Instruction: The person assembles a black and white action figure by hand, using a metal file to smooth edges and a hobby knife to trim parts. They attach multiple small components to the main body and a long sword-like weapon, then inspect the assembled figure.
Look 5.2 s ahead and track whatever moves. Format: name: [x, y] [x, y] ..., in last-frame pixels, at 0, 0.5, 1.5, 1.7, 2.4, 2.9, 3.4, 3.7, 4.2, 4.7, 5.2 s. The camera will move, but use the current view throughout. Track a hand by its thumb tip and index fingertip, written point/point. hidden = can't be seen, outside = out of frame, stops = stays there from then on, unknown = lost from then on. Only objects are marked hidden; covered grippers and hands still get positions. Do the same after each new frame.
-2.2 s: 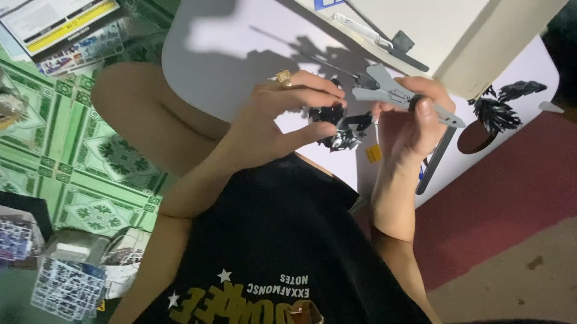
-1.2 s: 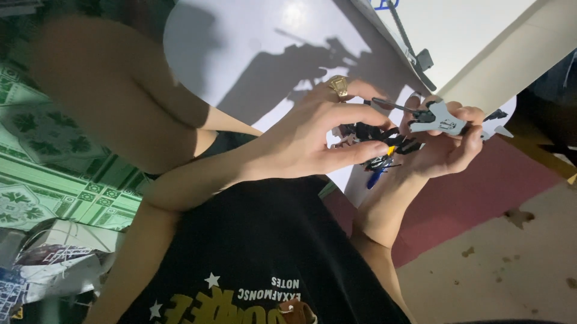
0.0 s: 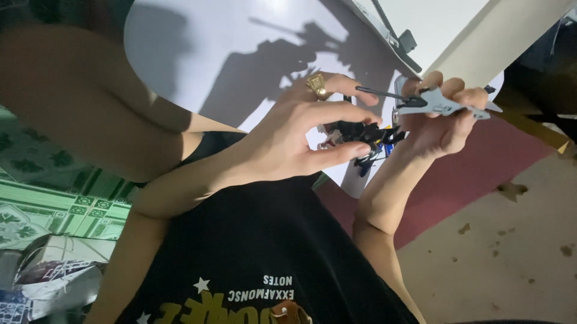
long grey model sword: [435, 103] [465, 69] [401, 71] [394, 79] [390, 71] [390, 89] [384, 94] [383, 94] [370, 97] [367, 113] [383, 111]
black and white action figure: [362, 139] [366, 127] [366, 127] [366, 127] [348, 113] [339, 122] [340, 123] [342, 122] [340, 126] [354, 132] [355, 112]
left hand: [361, 154]/[374, 127] [356, 108]/[374, 69] [364, 79]/[391, 57] [362, 86]/[382, 51] [354, 117]/[351, 75] [357, 123]/[362, 97] [355, 126]/[356, 82] [354, 125]/[354, 84] [353, 122]/[356, 84] [363, 133]/[378, 109] [374, 124]/[381, 101]
right hand: [463, 113]/[463, 104] [515, 116]/[484, 100] [442, 87]/[438, 70] [427, 94]/[428, 78] [412, 102]/[422, 78] [403, 117]/[408, 90] [403, 114]/[405, 93] [404, 118]/[406, 95] [394, 119]/[396, 98] [400, 122]/[403, 109] [370, 146]/[400, 121]

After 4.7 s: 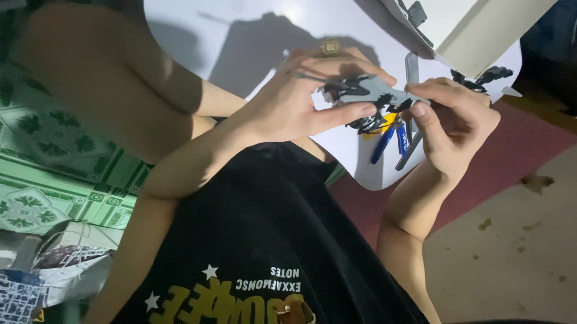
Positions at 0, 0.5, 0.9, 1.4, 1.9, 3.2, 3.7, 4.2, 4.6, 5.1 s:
long grey model sword: [377, 93] [393, 91] [413, 76] [411, 71] [410, 64] [395, 65] stops
black and white action figure: [363, 103] [364, 90] [354, 66] [355, 60] [357, 62] [343, 63] [344, 61] [343, 61] [344, 65] [336, 63]
left hand: [372, 111]/[388, 85] [384, 107]/[391, 78] [401, 86]/[411, 88] [390, 86]/[402, 77] [394, 86]/[404, 89] [379, 73]/[382, 82] [380, 77]/[384, 81] [382, 78]/[378, 85] [382, 81]/[383, 84] [379, 74]/[378, 77]
right hand: [410, 105]/[414, 90] [380, 126]/[411, 99] [391, 147]/[424, 115] [403, 128]/[417, 96] [394, 118]/[410, 94] [385, 120]/[395, 104] [387, 121]/[405, 99] [387, 123]/[403, 103] [392, 130]/[399, 106] [411, 134]/[420, 102]

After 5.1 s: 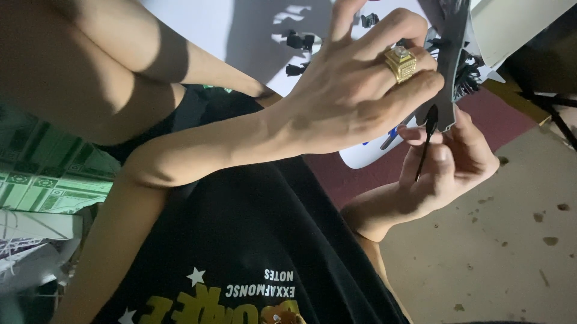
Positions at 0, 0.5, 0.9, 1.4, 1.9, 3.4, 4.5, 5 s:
long grey model sword: [448, 67] [446, 62] [449, 62] [446, 70] [464, 88] [451, 48] [433, 53] [399, 48]
black and white action figure: [383, 50] [376, 47] [382, 48] [386, 50] [382, 48] [383, 48] [416, 52] [417, 50]
left hand: [430, 73]/[431, 78] [424, 69]/[419, 70] [430, 69]/[428, 69] [428, 74]/[424, 78] [422, 64]/[422, 67] [428, 69]/[426, 76] [404, 82]/[417, 55] [367, 85]/[389, 38]
right hand: [440, 144]/[459, 111] [435, 131]/[454, 114] [430, 126]/[446, 107] [415, 145]/[437, 125] [455, 148]/[467, 131] [433, 103]/[451, 90] [404, 113]/[431, 106] [380, 113]/[407, 105]

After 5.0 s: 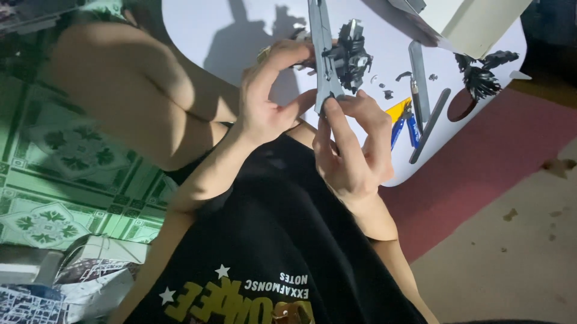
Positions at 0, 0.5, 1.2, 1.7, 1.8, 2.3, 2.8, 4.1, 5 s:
long grey model sword: [324, 59] [313, 59] [311, 44] [329, 43] [331, 40] [327, 36] [318, 29] [322, 40] [325, 44]
black and white action figure: [348, 56] [345, 52] [344, 48] [363, 48] [365, 46] [361, 42] [356, 40] [353, 45] [353, 46]
left hand: [323, 93]/[311, 54] [313, 87]/[300, 42] [307, 77]/[312, 65] [327, 73]/[331, 41] [331, 73]/[330, 39] [345, 28]/[337, 14] [340, 23]/[327, 11] [346, 54]/[343, 30] [349, 56]/[347, 28]
right hand: [327, 114]/[328, 102] [357, 85]/[408, 38] [328, 82]/[367, 22] [340, 80]/[386, 21] [341, 78]/[391, 18] [340, 74]/[387, 16] [336, 74]/[382, 16] [336, 79]/[357, 70] [336, 83]/[358, 71]

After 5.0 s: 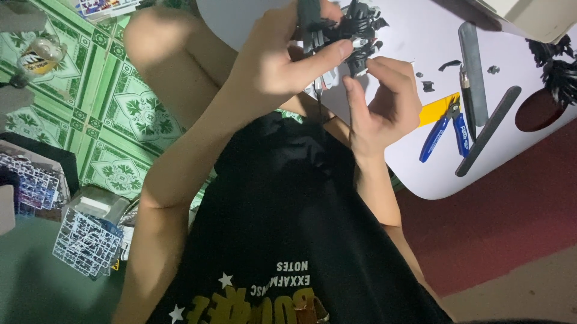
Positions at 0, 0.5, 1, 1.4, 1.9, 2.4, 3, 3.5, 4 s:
long grey model sword: [315, 38] [308, 28] [324, 38] [318, 47] [316, 61] [320, 56] stops
small curved black part: [449, 65] [449, 65] [431, 86] [417, 102] [386, 97] [371, 89] [367, 82] [364, 80] [362, 83]
left hand: [346, 50]/[338, 18] [324, 57]/[340, 13] [337, 76]/[347, 33] [335, 91]/[335, 42] [344, 101]/[334, 60] [346, 95]/[335, 54] [346, 94]/[329, 54] stops
right hand: [345, 78]/[369, 65] [425, 76]/[431, 61] [448, 66]/[452, 60] [419, 108]/[431, 104] [389, 99]/[400, 94] [372, 93]/[385, 85] [368, 94]/[377, 82] [367, 87]/[375, 81] [363, 95]/[376, 83]

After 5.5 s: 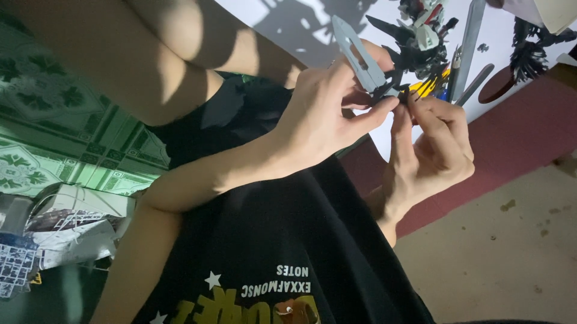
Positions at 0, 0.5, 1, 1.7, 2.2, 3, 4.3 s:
long grey model sword: [362, 63] [364, 70] [378, 95] [420, 75] [432, 70] outside [476, 10]
black and white action figure: [421, 40] [419, 40] [418, 42] [418, 42] [422, 45] outside [515, 17]
small curved black part: [404, 93] [405, 92] [407, 89] [408, 102] [408, 111] hidden hidden
left hand: [389, 109]/[387, 66] [391, 106]/[392, 70] [394, 115]/[386, 69] [387, 106]/[393, 68] [383, 105]/[387, 82] outside [467, 21]/[457, 15]
right hand: [397, 109]/[414, 103] [398, 104]/[413, 98] [403, 100]/[414, 93] [389, 95]/[398, 85] [430, 109]/[428, 102] [326, 68]/[329, 54] [455, 29]/outside

